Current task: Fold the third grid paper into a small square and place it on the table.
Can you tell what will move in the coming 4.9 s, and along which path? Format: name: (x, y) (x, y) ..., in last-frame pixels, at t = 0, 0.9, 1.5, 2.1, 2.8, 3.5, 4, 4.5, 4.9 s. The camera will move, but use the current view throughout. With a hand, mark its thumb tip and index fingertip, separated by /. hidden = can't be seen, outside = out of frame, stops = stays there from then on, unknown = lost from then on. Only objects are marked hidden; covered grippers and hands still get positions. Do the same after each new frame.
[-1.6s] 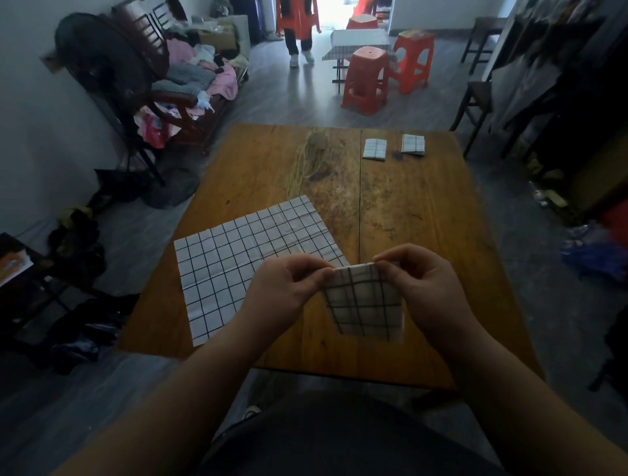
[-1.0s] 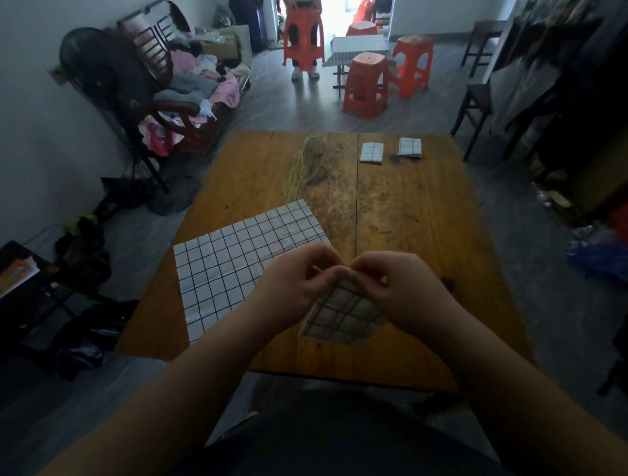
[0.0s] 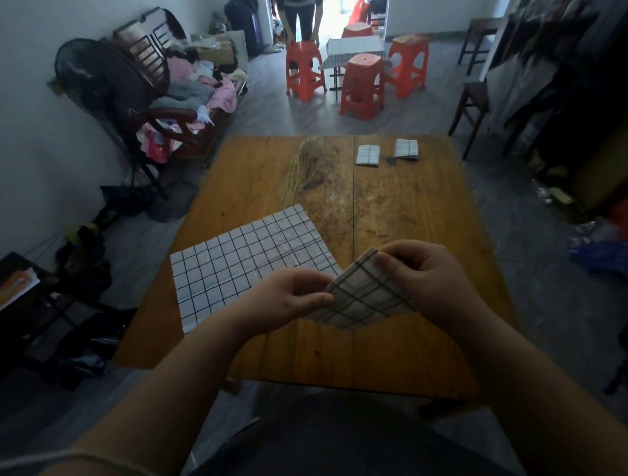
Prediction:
white grid paper: (361, 292) (380, 294) (351, 295) (306, 298) (198, 323) (190, 331) (341, 427) outside outside
left hand: (329, 297)/(342, 293) (342, 304)/(355, 301) (328, 280)/(339, 282) (273, 304)/(283, 297) (179, 297)/(185, 292) (201, 291)/(199, 298) (369, 387)/(358, 392) outside outside
right hand: (378, 256)/(370, 262) (403, 247)/(392, 250) (392, 261)/(380, 268) (328, 292)/(324, 282) (221, 297)/(216, 291) (205, 304)/(199, 318) (375, 417)/(363, 416) outside outside

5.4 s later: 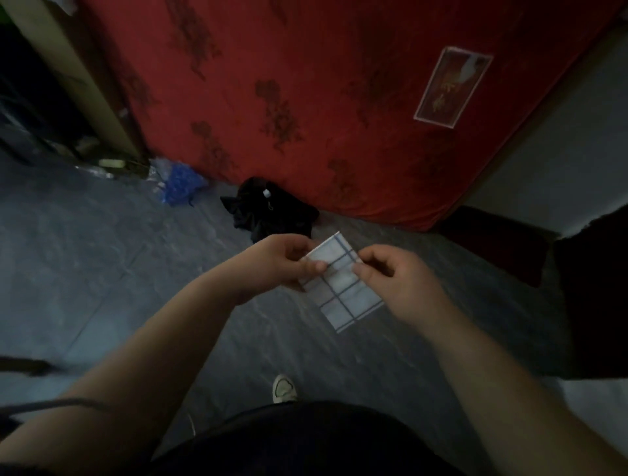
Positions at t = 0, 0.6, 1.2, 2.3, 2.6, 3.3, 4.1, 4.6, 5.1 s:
white grid paper: (339, 282) (215, 144) (37, 129) outside outside outside hidden outside outside
left hand: (331, 264)/(329, 258) (193, 140)/(202, 144) (19, 137)/(23, 137) outside outside outside unknown
right hand: (350, 266)/(350, 269) (229, 135)/(222, 133) (54, 120)/(50, 115) outside outside outside unknown

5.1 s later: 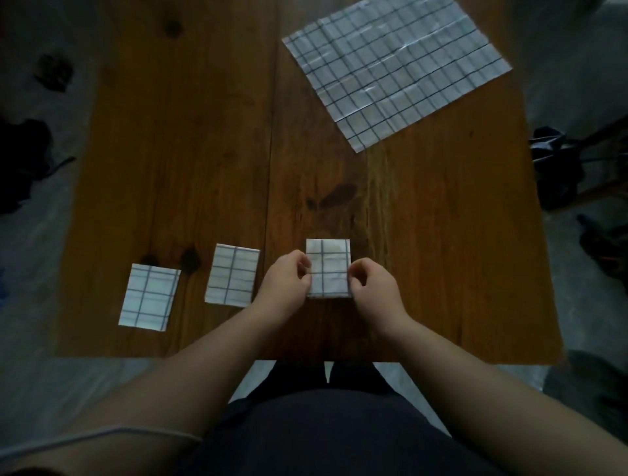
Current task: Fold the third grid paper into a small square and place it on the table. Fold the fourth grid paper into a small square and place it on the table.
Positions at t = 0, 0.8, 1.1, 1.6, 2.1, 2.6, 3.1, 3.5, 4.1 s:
left hand: (312, 272)/(314, 263) (273, 322)/(251, 283) (127, 407)/(81, 373) outside outside outside outside outside outside
right hand: (351, 276)/(344, 270) (311, 307)/(297, 267) (152, 393)/(125, 340) outside outside outside outside outside outside

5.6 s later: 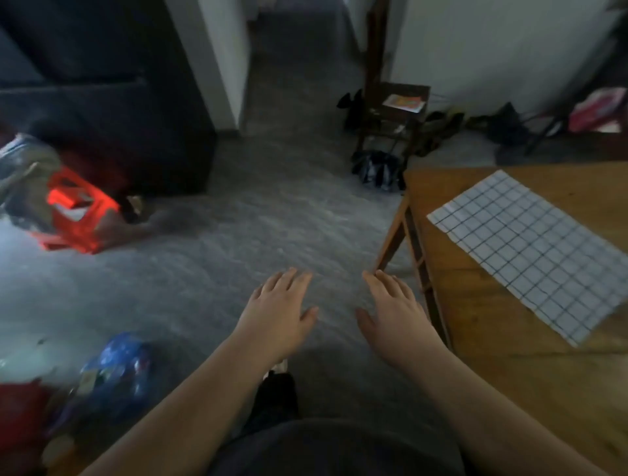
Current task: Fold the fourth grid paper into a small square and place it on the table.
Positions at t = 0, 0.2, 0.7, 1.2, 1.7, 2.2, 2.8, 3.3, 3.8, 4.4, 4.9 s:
white grid paper: (538, 252) (538, 252) (538, 252) (538, 252) (525, 244) (536, 247) (525, 272) (522, 281) (514, 282) (524, 263) (548, 267)
left hand: (318, 303)/(308, 265) (339, 239)/(337, 210) (416, 194)/(429, 178) (471, 215)/(483, 208) (480, 212)/(489, 209) (472, 226)/(489, 231) (448, 262)/(474, 273) (414, 257)/(439, 254) (421, 245)/(424, 245) (459, 215)/(464, 217) (562, 202)/(570, 206)
right hand: (356, 304)/(369, 265) (379, 255)/(397, 225) (442, 211)/(474, 203) (490, 245)/(507, 247) (484, 254)/(495, 252) (494, 273)/(520, 275) (456, 302)/(485, 303) (448, 338)/(472, 332) (457, 343)/(455, 339) (516, 342)/(519, 336) outside

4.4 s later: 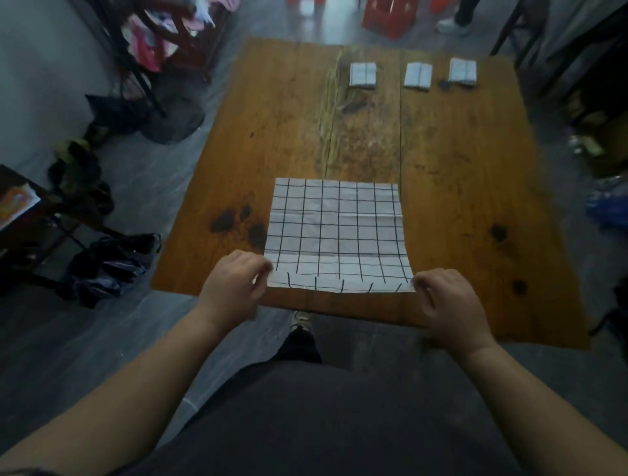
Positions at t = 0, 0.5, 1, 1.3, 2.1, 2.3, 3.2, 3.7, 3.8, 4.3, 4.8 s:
white grid paper: (338, 236) (335, 207) (332, 214) (331, 210) (332, 211) (332, 211) (332, 211) (332, 211) (332, 211) (331, 210) (337, 211)
left hand: (263, 274)/(268, 270) (278, 164)/(284, 160) (287, 181)/(292, 167) (304, 224)/(309, 205) (291, 265)/(294, 240) (286, 265)/(284, 239) (276, 265)/(273, 240) (320, 251)/(325, 243) (321, 253)/(326, 244) (324, 250)/(327, 240) (321, 234)/(329, 215)
right hand: (418, 291)/(413, 284) (399, 174)/(398, 176) (379, 184)/(380, 175) (351, 241)/(346, 229) (374, 274)/(377, 250) (377, 274)/(386, 250) (375, 271)/(382, 254) (358, 256)/(356, 254) (360, 254)/(357, 254) (359, 249)/(358, 249) (355, 240)/(356, 238)

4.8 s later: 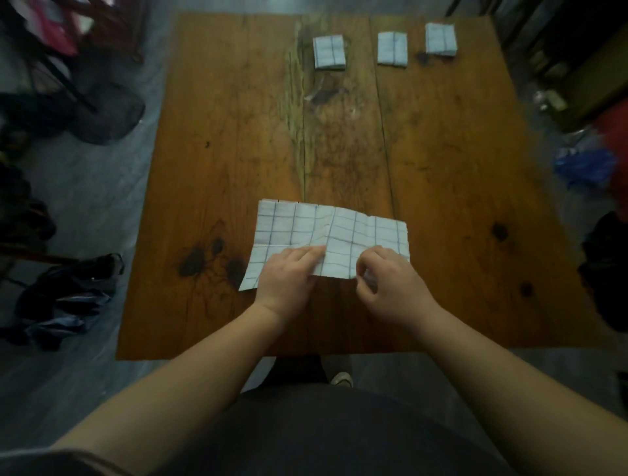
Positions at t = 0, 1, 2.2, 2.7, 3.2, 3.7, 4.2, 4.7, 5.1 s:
white grid paper: (331, 242) (343, 380) (361, 356) (333, 316) (382, 355) (345, 329) (355, 377) (308, 421) (211, 410)
left hand: (315, 270)/(320, 244) (359, 349)/(367, 344) (373, 310)/(375, 311) (285, 269)/(294, 272) (417, 336)/(428, 342) (313, 286)/(318, 286) (356, 355)/(371, 369) (275, 363)/(287, 366) (204, 389)/(197, 413)
right hand: (357, 278)/(358, 276) (389, 348)/(383, 345) (399, 331)/(390, 338) (459, 316)/(443, 314) (399, 339)/(382, 329) (445, 331)/(423, 326) (392, 380)/(376, 377) (337, 387)/(333, 413) (236, 374)/(227, 388)

